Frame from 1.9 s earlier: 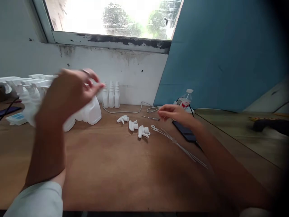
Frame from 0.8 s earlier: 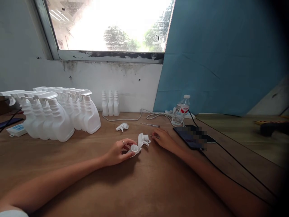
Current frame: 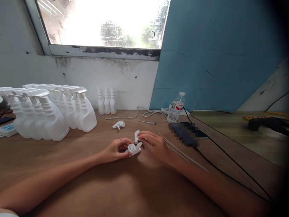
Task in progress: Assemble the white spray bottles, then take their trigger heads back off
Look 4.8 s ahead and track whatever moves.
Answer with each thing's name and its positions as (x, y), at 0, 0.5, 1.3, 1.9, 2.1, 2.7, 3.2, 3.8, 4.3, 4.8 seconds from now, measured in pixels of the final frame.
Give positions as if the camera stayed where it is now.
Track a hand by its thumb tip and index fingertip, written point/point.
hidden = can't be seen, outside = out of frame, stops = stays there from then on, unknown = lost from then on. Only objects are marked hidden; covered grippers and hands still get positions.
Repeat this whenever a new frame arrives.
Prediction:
thin white dip tube: hidden hidden hidden (169, 147) (166, 140) (158, 123) (152, 124) (137, 120) stops
left hand: (132, 155)/(134, 146) (132, 157)/(131, 147) (131, 156)/(130, 152) (132, 157)/(137, 149) (133, 158)/(138, 148) (133, 158)/(139, 148) (133, 158)/(138, 147) (133, 157)/(138, 149) (134, 157)/(138, 149) (134, 157)/(137, 152)
right hand: (143, 138)/(139, 139) (139, 153)/(136, 154) (140, 149)/(133, 148) (170, 148)/(173, 150) (165, 141)/(169, 143) (151, 132)/(152, 132) (144, 138)/(144, 139) (134, 144)/(136, 149) (133, 146)/(135, 151) (135, 147)/(136, 151)

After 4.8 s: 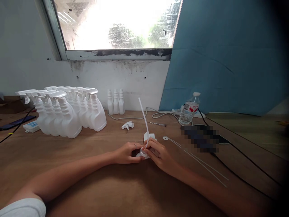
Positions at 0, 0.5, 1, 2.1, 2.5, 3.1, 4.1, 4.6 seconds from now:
white trigger spray head: (144, 154) (144, 154) (148, 141) (206, 116) (239, 113) (189, 110) (156, 111) (152, 107)
white plastic bottle body: (121, 103) (121, 103) (121, 103) (127, 100) (132, 109) (146, 128) (150, 146) (151, 147)
thin white dip tube: (145, 122) (145, 123) (159, 120) (171, 113) (176, 110) hidden hidden hidden
left hand: (144, 159)/(147, 154) (145, 161)/(147, 152) (145, 137)/(143, 142) (128, 107)/(129, 102) (125, 113)/(133, 111) (140, 138)/(148, 134) (168, 124)/(158, 102) (152, 107)/(153, 105)
right hand: (145, 149)/(146, 153) (146, 148)/(147, 153) (161, 135)/(156, 131) (188, 121)/(195, 111) (210, 112)/(214, 106) (168, 114)/(165, 109) (148, 119)/(155, 115) (153, 118)/(148, 117)

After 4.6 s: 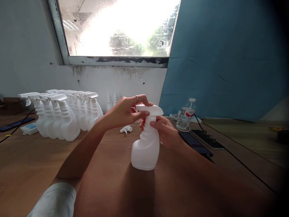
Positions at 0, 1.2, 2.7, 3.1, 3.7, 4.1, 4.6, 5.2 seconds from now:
white trigger spray head: (149, 112) (151, 113) (151, 113) (152, 113) (154, 115) (120, 112) (70, 101) (70, 99)
white plastic bottle body: (146, 148) (147, 148) (147, 149) (148, 150) (149, 151) (123, 145) (79, 127) (78, 125)
left hand: (149, 112)/(150, 109) (149, 112)/(142, 113) (150, 112)/(143, 113) (151, 112)/(148, 112) (134, 158)/(140, 139) (118, 157)/(112, 151) (80, 134)/(69, 136) (83, 135)/(68, 145)
right hand: (150, 122)/(146, 121) (150, 122)/(146, 121) (154, 120)/(146, 122) (153, 121)/(145, 123) (146, 127)/(140, 125) (149, 132)/(140, 118) (166, 136)/(161, 131) (163, 140)/(161, 140)

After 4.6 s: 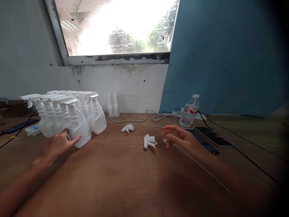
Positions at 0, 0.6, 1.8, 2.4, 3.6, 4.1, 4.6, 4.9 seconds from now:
white trigger spray head: (149, 142) (149, 142) (149, 151) (150, 154) stops
small white ring gasket: (165, 140) (165, 140) (156, 143) hidden hidden hidden hidden hidden
left hand: (80, 135)/(70, 137) (84, 136)/(69, 145) (147, 152)/(149, 148) (148, 156)/(149, 147) (150, 160)/(152, 154) (149, 160)/(150, 153) (148, 160)/(150, 148) (149, 160)/(150, 149)
right hand: (168, 135)/(163, 129) (165, 139)/(163, 139) (156, 145)/(156, 143) (155, 155)/(154, 154) (155, 156)/(152, 155) (154, 157)/(147, 151) unknown

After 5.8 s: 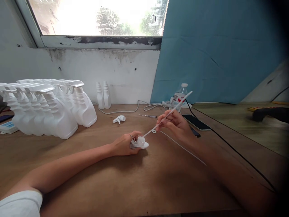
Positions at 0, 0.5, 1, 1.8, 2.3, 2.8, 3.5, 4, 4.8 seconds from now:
white trigger spray head: (141, 143) (141, 144) (141, 143) (141, 143) (141, 144) (139, 140) (145, 136) (147, 136) (152, 129)
thin white dip tube: (167, 116) (169, 116) (168, 117) (144, 114) (149, 110) (140, 112) (156, 112) stops
left hand: (139, 149)/(142, 138) (139, 150)/(143, 138) (139, 150)/(142, 138) (141, 150)/(142, 138) (141, 148)/(142, 135) (140, 142)/(139, 131) (118, 99)/(115, 95) (109, 100)/(109, 94) (113, 100)/(113, 94)
right hand: (164, 120)/(165, 117) (161, 124)/(162, 121) (160, 124)/(161, 121) (139, 135)/(146, 140) (142, 135)/(145, 139) (150, 132)/(145, 127) (153, 135)/(147, 131) (154, 134)/(148, 131) (157, 131)/(155, 125)

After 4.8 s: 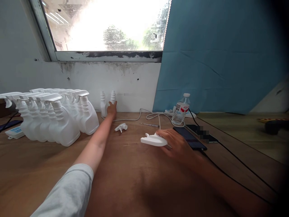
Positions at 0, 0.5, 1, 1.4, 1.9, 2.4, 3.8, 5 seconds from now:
white trigger spray head: (154, 140) (191, 120) (194, 119) (183, 111) (151, 102) (147, 104) (147, 107) (148, 108)
white plastic bottle body: (113, 102) (125, 108) (125, 110) (129, 114) (144, 143) hidden hidden hidden
thin white dip tube: (159, 122) (156, 111) (157, 114) (156, 114) hidden hidden hidden hidden
left hand: (115, 109)/(116, 102) (120, 111)/(128, 109) (119, 114)/(126, 112) (120, 117)/(130, 116) (140, 149)/(139, 139) (137, 102)/(141, 102) (148, 106)/(147, 104) (148, 108)/(148, 105)
right hand: (159, 142)/(156, 136) (179, 122)/(188, 118) (183, 121)/(190, 117) (174, 116)/(175, 110) (152, 111)/(146, 110) (146, 115)/(141, 114) (145, 117)/(141, 115) (147, 117)/(142, 119)

